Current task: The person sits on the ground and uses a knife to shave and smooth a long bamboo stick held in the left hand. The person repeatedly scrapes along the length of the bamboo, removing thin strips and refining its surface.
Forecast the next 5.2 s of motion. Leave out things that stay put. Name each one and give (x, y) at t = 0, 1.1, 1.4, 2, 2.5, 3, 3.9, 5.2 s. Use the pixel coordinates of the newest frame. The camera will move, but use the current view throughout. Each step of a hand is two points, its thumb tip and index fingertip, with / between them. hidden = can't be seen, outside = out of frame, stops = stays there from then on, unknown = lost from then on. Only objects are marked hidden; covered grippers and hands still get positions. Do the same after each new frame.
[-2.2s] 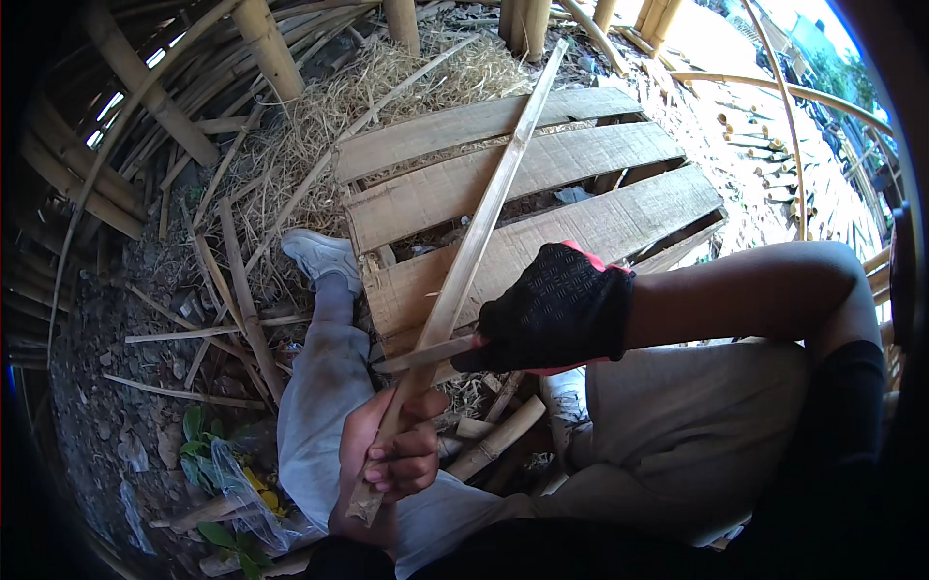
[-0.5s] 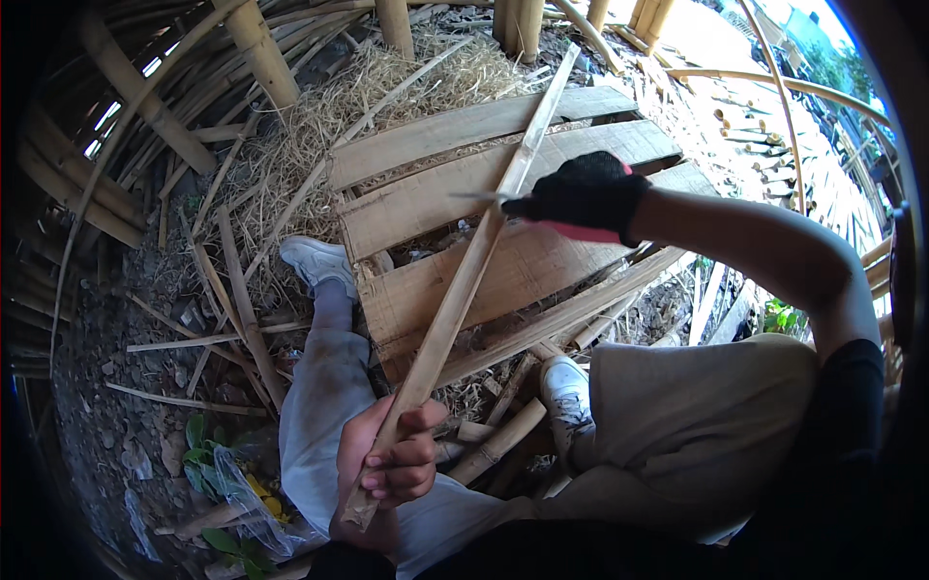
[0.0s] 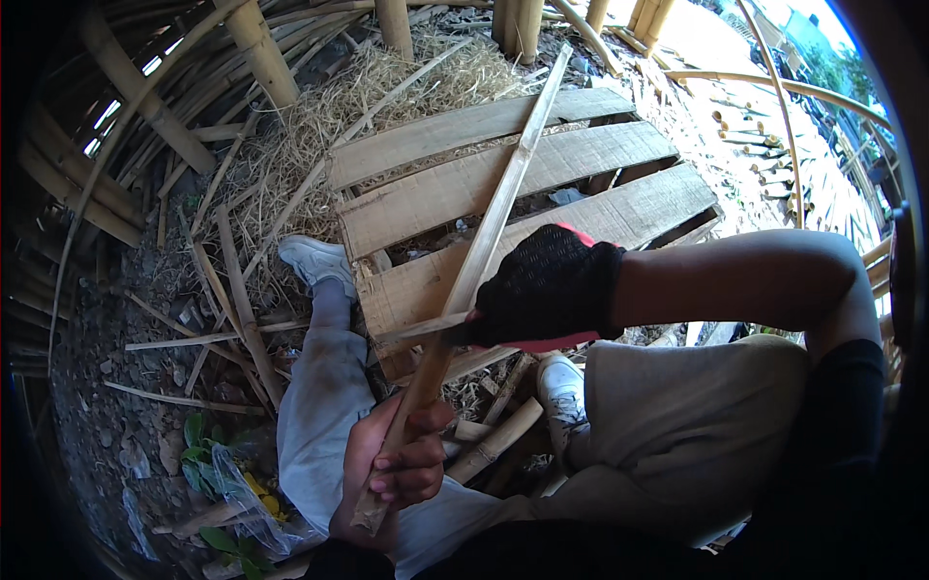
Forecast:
long flat bamboo stick: (478, 252) (480, 254) (480, 253) (472, 254) (389, 242) (382, 238) (404, 256) (396, 263)
knife with pink handle: (456, 322) (482, 245) (500, 211) (624, 92) (602, 90) (520, 64) (425, 151) (446, 134)
left hand: (413, 390)/(406, 422) (413, 389)/(406, 422) (406, 390)/(399, 422) (373, 410)/(405, 430) (354, 392)/(376, 380) (338, 379)/(373, 397) (349, 370)/(361, 404) (336, 381)/(355, 400)
right hand: (481, 311)/(517, 292) (503, 232)/(542, 224) (526, 196)/(556, 193) (621, 95)/(642, 105) (597, 96)/(617, 104) (531, 87)/(534, 89) (423, 173)/(445, 187) (453, 146)/(470, 160)

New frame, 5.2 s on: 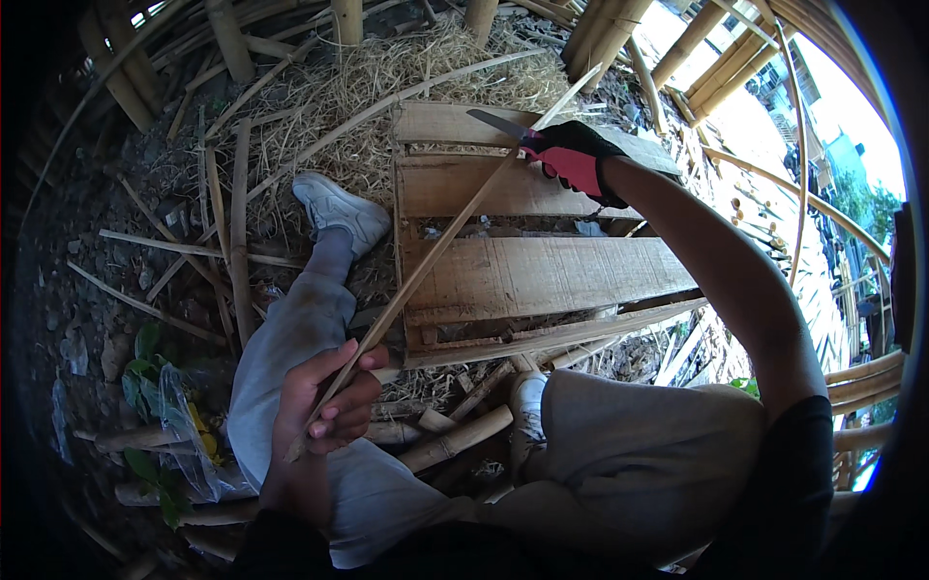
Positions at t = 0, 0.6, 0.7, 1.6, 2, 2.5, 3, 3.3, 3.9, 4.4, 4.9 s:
long flat bamboo stick: (449, 236) (460, 231) (479, 234) (501, 229) (497, 230) (510, 235) (512, 230) (508, 236) (517, 238) (524, 230) (523, 225)
knife with pink handle: (520, 132) (422, 249) (413, 328) (469, 278) (483, 233) (501, 218) (510, 192) (514, 208) (497, 225) (538, 187) (545, 172)
left hand: (343, 338)/(362, 363) (370, 357)/(384, 380) (390, 353)/(401, 376) (434, 371)/(442, 391) (431, 371)/(434, 388) (428, 366)/(443, 404) (426, 365)/(428, 395) (421, 367)/(419, 390) (425, 378)/(426, 400) (423, 374)/(417, 392) (422, 370)/(415, 391)
right hand: (523, 146)/(532, 164) (458, 243)/(451, 219) (461, 317)/(425, 257) (488, 271)/(477, 237) (514, 241)/(503, 213) (524, 209)/(530, 214) (525, 207)/(530, 207) (530, 212)/(529, 194) (529, 204)/(543, 220) (544, 188)/(553, 208) (558, 167)/(572, 195)

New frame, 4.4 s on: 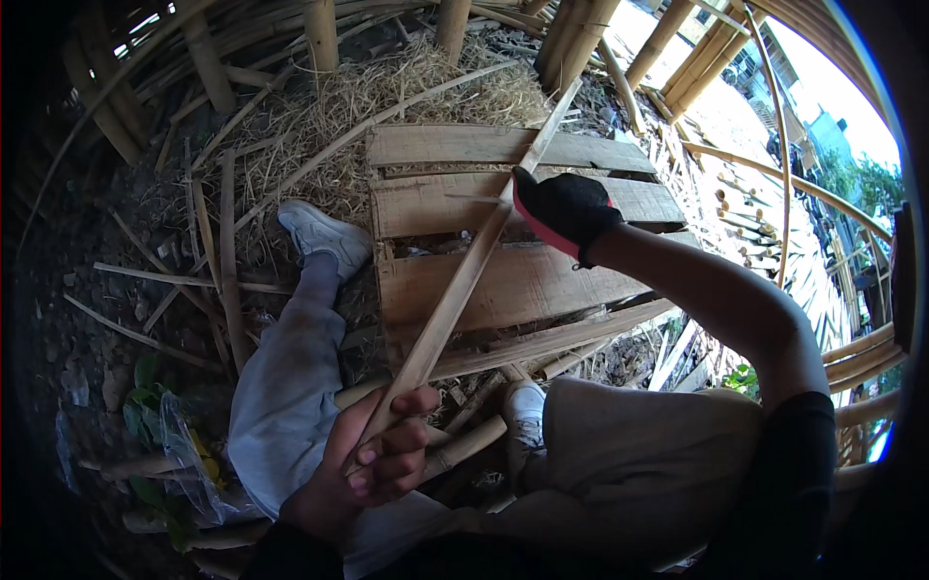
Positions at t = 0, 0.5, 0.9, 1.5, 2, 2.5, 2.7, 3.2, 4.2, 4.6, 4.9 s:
long flat bamboo stick: (483, 244) (482, 240) (495, 241) (495, 246) (505, 248) (495, 247) (495, 251) (491, 245) (517, 249) (519, 250) (504, 254)
knife with pink handle: (499, 200) (507, 185) (523, 179) (489, 275) (495, 232) (442, 331) (494, 237) (476, 258) (496, 262) (492, 246) (480, 264)
left hand: (401, 389)/(394, 406) (399, 386)/(391, 406) (405, 387)/(400, 407) (398, 392)/(393, 414) (409, 397)/(402, 413) (401, 389)/(396, 404) (409, 393)/(400, 411) (395, 391)/(390, 410) (422, 391)/(448, 419) (418, 391)/(446, 423) (410, 391)/(427, 410)
right hand: (504, 201)/(517, 219) (518, 179)/(537, 204) (542, 166)/(570, 188) (511, 250)/(519, 253) (502, 225)/(525, 249) (480, 287)/(497, 295) (502, 234)/(524, 255) (498, 244)/(514, 265) (517, 303)/(497, 288) (511, 284)/(505, 274) (513, 295)/(487, 281)

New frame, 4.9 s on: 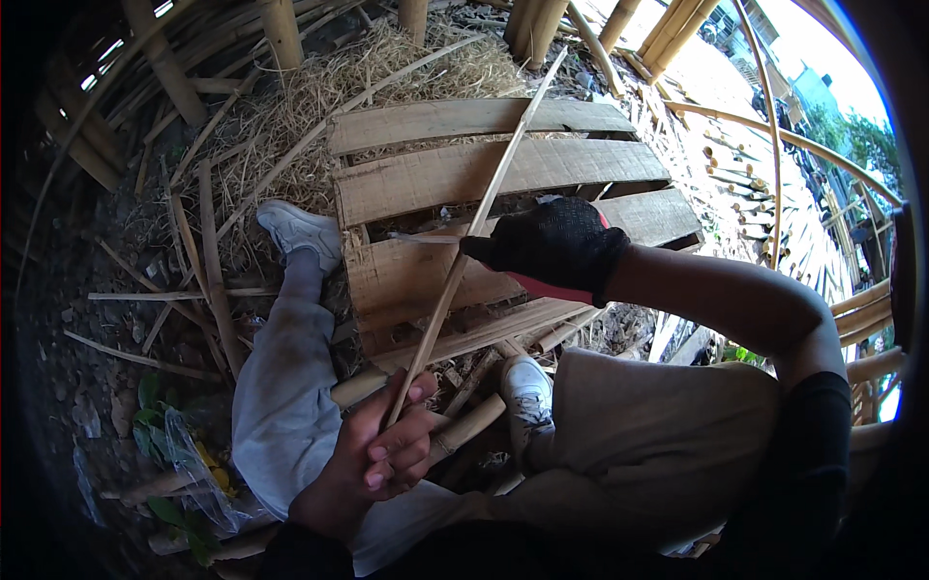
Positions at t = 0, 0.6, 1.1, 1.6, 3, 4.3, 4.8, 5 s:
long flat bamboo stick: (476, 228) (473, 232) (477, 226) (487, 222) (466, 250) (468, 252) (468, 238) (467, 241)
knife with pink handle: (454, 241) (479, 190) (428, 298) (426, 300) hidden hidden hidden hidden
left hand: (393, 379)/(409, 398) (401, 383)/(411, 406) (393, 381)/(405, 406) (400, 381)/(408, 400) (297, 316)/(298, 310) (294, 345)/(259, 319) (260, 251)/(256, 248) (317, 304)/(316, 289)
right hand: (492, 270)/(465, 258) (492, 225)/(500, 223) (471, 253)/(480, 247) (471, 293)/(484, 286) (460, 243)/(482, 250) (467, 251)/(483, 249) (463, 250)/(482, 255) (458, 254)/(483, 251)

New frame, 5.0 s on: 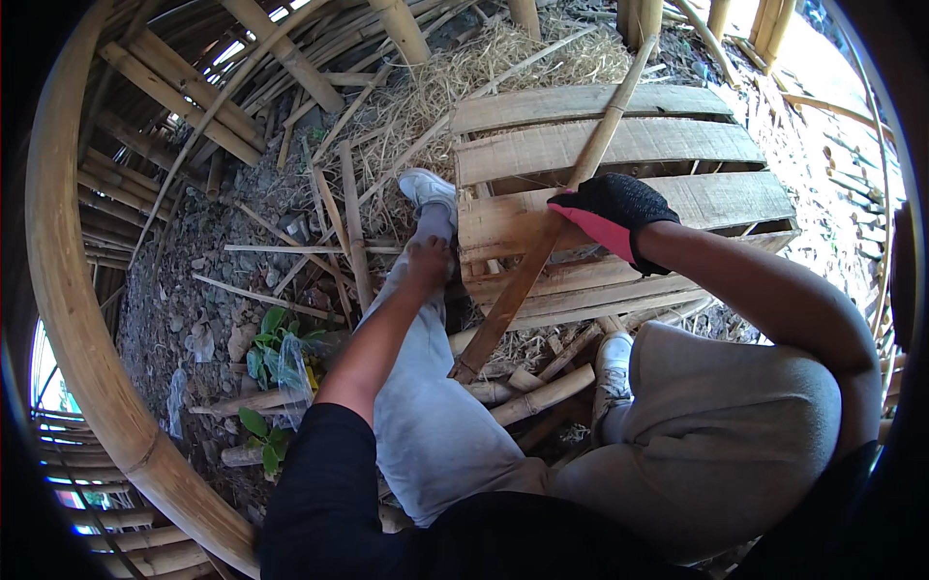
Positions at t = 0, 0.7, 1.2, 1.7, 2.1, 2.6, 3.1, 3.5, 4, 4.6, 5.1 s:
black smartphone: hidden hidden (362, 322) (362, 322) (364, 330) (303, 305) (307, 265) (314, 259) (302, 269) (291, 310) (340, 363)
left hand: (445, 262)/(446, 250) (394, 212)/(396, 204) (354, 353)/(346, 357) (365, 334)/(356, 329) (350, 325)/(344, 326) (303, 304)/(310, 301) (288, 244)/(326, 242) (287, 246)/(320, 236) (267, 257)/(310, 229) (288, 288)/(295, 285) (358, 366)/(318, 369)

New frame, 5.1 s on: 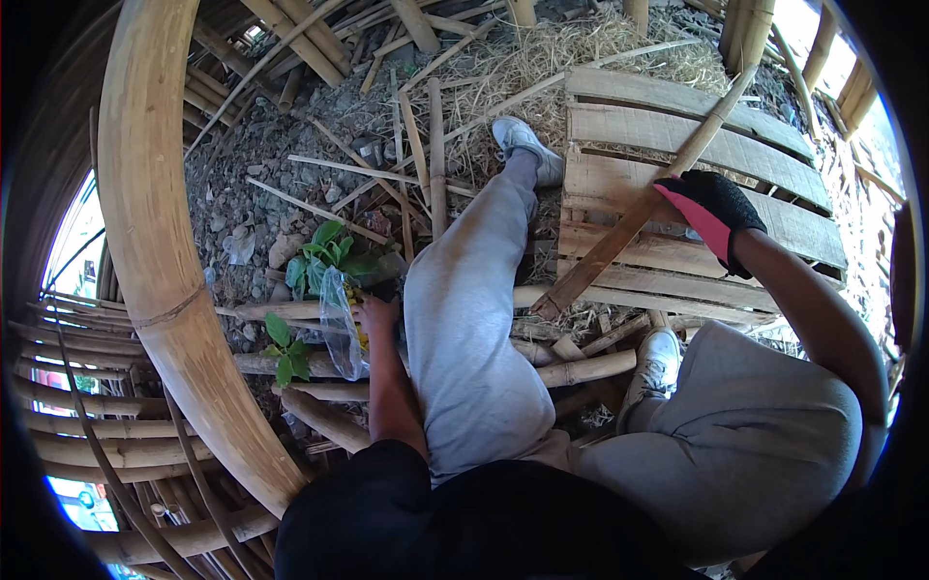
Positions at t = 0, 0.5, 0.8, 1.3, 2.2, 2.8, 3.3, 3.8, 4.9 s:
long flat bamboo stick: (660, 188) (658, 187) (663, 183) (668, 180) (664, 159) (662, 153) (665, 155) (669, 155) (683, 162)
knife with pink handle: (687, 232) (682, 233) hidden hidden (628, 202) (636, 190) (657, 173) (668, 166) (684, 161)
left hand: (398, 301)/(356, 295) (394, 305)/(345, 306) (391, 215)/(397, 225) (577, 266)/(562, 288) (572, 255)/(573, 280) (576, 258)/(573, 264) (576, 267)/(572, 282) (574, 258)/(572, 280) (581, 262)/(579, 299)
right hand: (664, 181)/(670, 186) (658, 185)/(665, 194) (659, 187)/(667, 199) (662, 200)/(670, 210) (653, 216)/(648, 206) (649, 205)/(648, 196) (673, 184)/(665, 185) (686, 180)/(679, 177) (693, 168)/(713, 183)

